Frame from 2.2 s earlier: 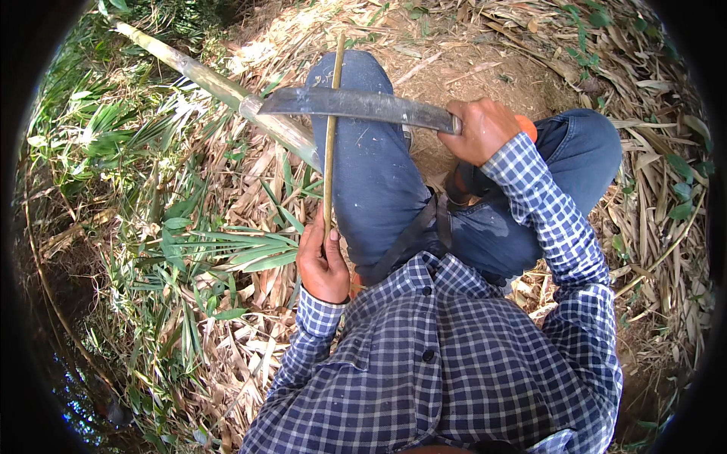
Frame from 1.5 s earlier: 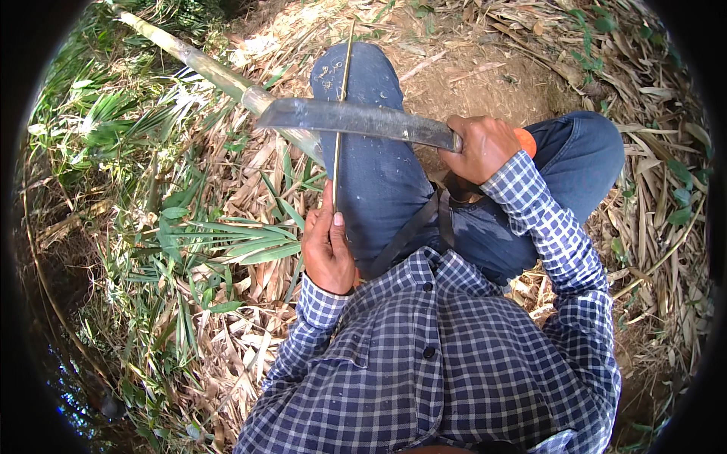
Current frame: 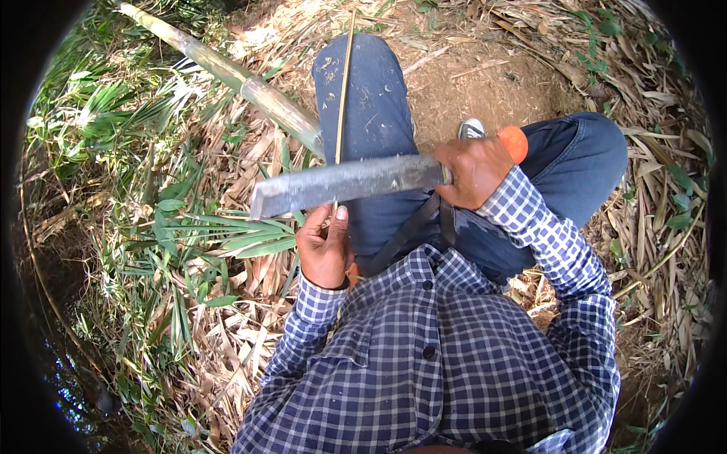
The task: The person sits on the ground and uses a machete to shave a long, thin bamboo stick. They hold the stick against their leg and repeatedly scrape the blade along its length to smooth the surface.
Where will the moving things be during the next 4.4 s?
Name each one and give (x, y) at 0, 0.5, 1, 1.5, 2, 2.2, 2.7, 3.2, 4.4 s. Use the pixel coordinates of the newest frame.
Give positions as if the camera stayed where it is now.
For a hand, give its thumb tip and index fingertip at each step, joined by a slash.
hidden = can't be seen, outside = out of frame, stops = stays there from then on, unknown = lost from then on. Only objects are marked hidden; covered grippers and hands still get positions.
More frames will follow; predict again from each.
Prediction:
machete with orange handle: (386, 175) (391, 119) (394, 109) (386, 145) (390, 160) (396, 75) (408, 53) (398, 86) (375, 118)
thin flat bamboo stick: (342, 113) (344, 120) (348, 127) (352, 116) (353, 118) (352, 120) (344, 121) (351, 115) (370, 114)
left hand: (341, 208)/(335, 185) (346, 211)/(335, 180) (349, 220)/(337, 189) (342, 201)/(349, 189) (340, 206)/(354, 196) (339, 209)/(353, 200) (334, 207)/(346, 197) (342, 204)/(350, 190) (345, 197)/(345, 182)
right hand: (440, 177)/(447, 159) (448, 148)/(458, 137) (454, 119)/(460, 109) (447, 170)/(452, 156) (444, 159)/(452, 145) (455, 123)/(462, 115) (460, 103)/(466, 95) (451, 131)/(457, 121) (427, 150)/(432, 133)

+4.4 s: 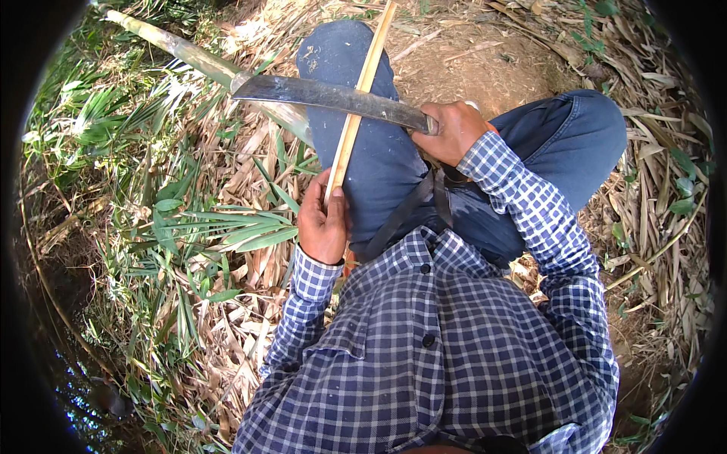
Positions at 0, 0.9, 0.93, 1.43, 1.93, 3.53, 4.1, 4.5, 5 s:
machete with orange handle: (363, 104) (448, 31) (453, 28) (496, 11) (486, 10) (541, 23) (543, 15) (560, 31) (563, 34)
thin flat bamboo stick: (358, 100) (360, 74) (352, 63) outside outside (537, 3) (536, 0) (554, 20) (560, 22)
left hand: (336, 185)/(336, 170) (161, 106)/(164, 92) (154, 106)/(158, 94) (350, 76)/(300, 51) (258, 14)/(268, 13) (325, 11)/outside (387, 111)/(380, 99) (394, 94)/(385, 80) (412, 157)/(412, 143)
right hand: (418, 134)/(423, 117) (457, 79)/(460, 77) (460, 75)/(462, 74) (478, 62)/(473, 71) (467, 57)/(463, 64) (511, 45)/(495, 49) (508, 19)/(486, 21) (533, 30)/(512, 29) (535, 33)/(515, 32)

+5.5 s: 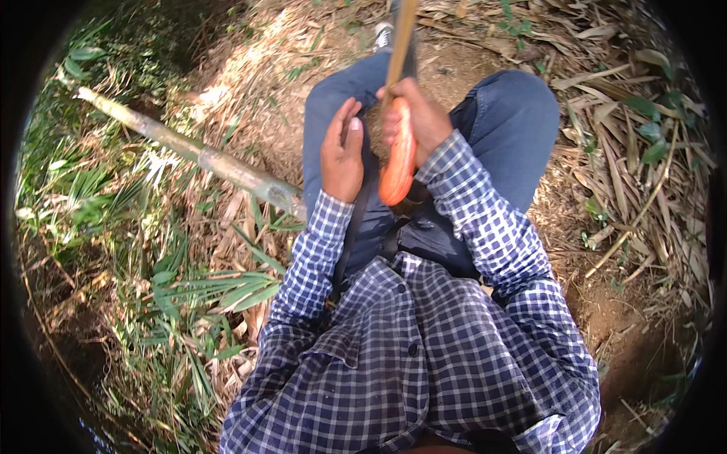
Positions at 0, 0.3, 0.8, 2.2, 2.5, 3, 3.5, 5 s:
machete with orange handle: (407, 62) (398, 102) (418, 107) (459, 146) (473, 112) (411, 78) (349, 153) (362, 23)
thin flat bamboo stick: (403, 32) (375, 44) (347, 65) (473, 90) (458, 83) (349, 79) (326, 96) (328, 102)
left hand: (356, 122)/(354, 104) (369, 147)/(382, 139) (359, 154)/(373, 150) (444, 147)/(451, 162) (435, 141)/(442, 160) (345, 149)/(368, 157) (334, 162)/(347, 171) (332, 179)/(349, 193)
right hand: (392, 86)/(381, 97) (381, 136)/(375, 148) (405, 143)/(389, 144) (496, 184)/(502, 173) (491, 167)/(496, 163) (426, 148)/(430, 131) (412, 159)/(415, 143) (407, 45)/(417, 40)

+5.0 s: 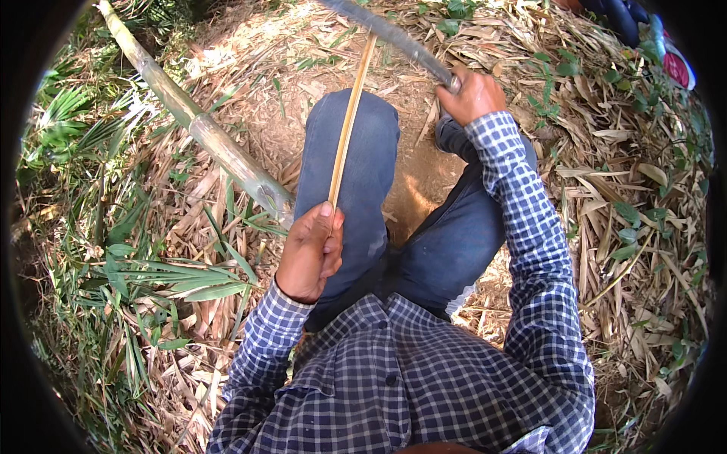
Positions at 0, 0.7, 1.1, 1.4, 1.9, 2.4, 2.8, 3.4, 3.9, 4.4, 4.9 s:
machete with orange handle: (409, 47) (360, 141) (359, 144) (368, 122) (349, 159) (355, 170) (356, 146) (357, 134) (363, 109) (355, 140) (342, 172)
thin flat bamboo stick: (350, 119) (352, 114) (352, 124) (351, 134) (344, 142) (349, 145) (349, 145) (348, 158) (345, 162) (349, 150) (352, 150)
left hand: (326, 205)/(340, 225) (337, 200)/(348, 211) (331, 214)/(343, 228) (327, 225)/(337, 240) (334, 218)/(347, 222) (333, 226)/(345, 232) (332, 234)/(344, 241) (328, 248)/(341, 256) (325, 255)/(336, 261) (333, 238)/(341, 217) (336, 230)/(340, 205)
right hand: (442, 88)/(453, 86) (423, 171)/(434, 162) (425, 162)/(435, 153) (428, 147)/(437, 139) (414, 183)/(424, 169) (420, 178)/(429, 168) (415, 174)/(425, 162) (418, 154)/(429, 146) (420, 140)/(429, 131) (417, 175)/(425, 165) (408, 193)/(416, 183)

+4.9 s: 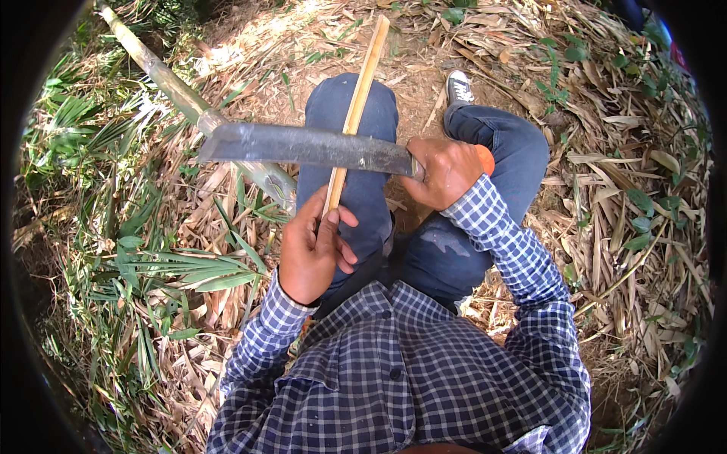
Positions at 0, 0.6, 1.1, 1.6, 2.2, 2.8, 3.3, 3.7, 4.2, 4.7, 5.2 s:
machete with orange handle: (341, 151) (357, 104) (358, 95) (343, 132) (337, 175) (338, 133) (368, 74) (329, 195) (349, 117) (341, 113) (362, 68)
thin flat bamboo stick: (350, 127) (345, 134) (340, 138) (346, 110) (351, 117) (346, 128) (345, 126) (341, 121) (338, 130) (334, 131) (332, 137)
left hand: (334, 209)/(339, 184) (330, 225)/(336, 202) (326, 235)/(330, 211) (326, 205)/(324, 177) (335, 211)/(332, 180) (330, 226)/(328, 191) (329, 234)/(327, 199) (325, 211)/(327, 182) (318, 221)/(320, 191) (316, 234)/(315, 202) (312, 243)/(311, 211)
right hand: (410, 171)/(418, 160) (413, 136)/(424, 127) (418, 115)/(425, 106) (407, 164)/(416, 149) (409, 177)/(419, 167) (407, 153)/(413, 135) (418, 108)/(427, 101) (401, 193)/(406, 175) (407, 151)/(414, 137) (401, 138)/(410, 126) (409, 100)/(414, 89)

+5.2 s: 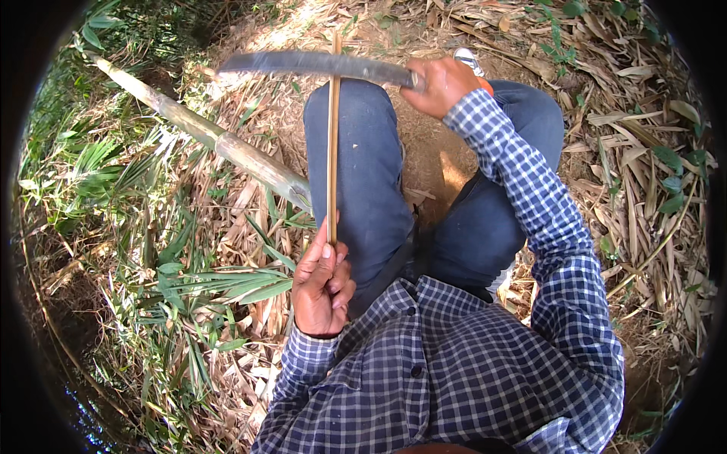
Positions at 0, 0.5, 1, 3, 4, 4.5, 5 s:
machete with orange handle: (352, 67) (339, 197) (350, 121) (349, 93) (344, 141) (350, 142) (347, 181)
thin flat bamboo stick: (333, 142) (331, 128) (330, 143) (339, 155) (329, 135) (336, 124) (343, 142)
left hand: (330, 247)/(328, 216) (326, 216)/(331, 189) (324, 236)/(329, 206) (328, 262)/(331, 233) (327, 216)/(331, 190) (337, 204)/(355, 210) (342, 230)/(356, 238)
right hand: (406, 89)/(410, 76) (403, 188)/(410, 168) (407, 152)/(412, 133) (401, 119)/(408, 104) (406, 160)/(414, 144) (412, 170)/(419, 153) (407, 174)/(416, 157)

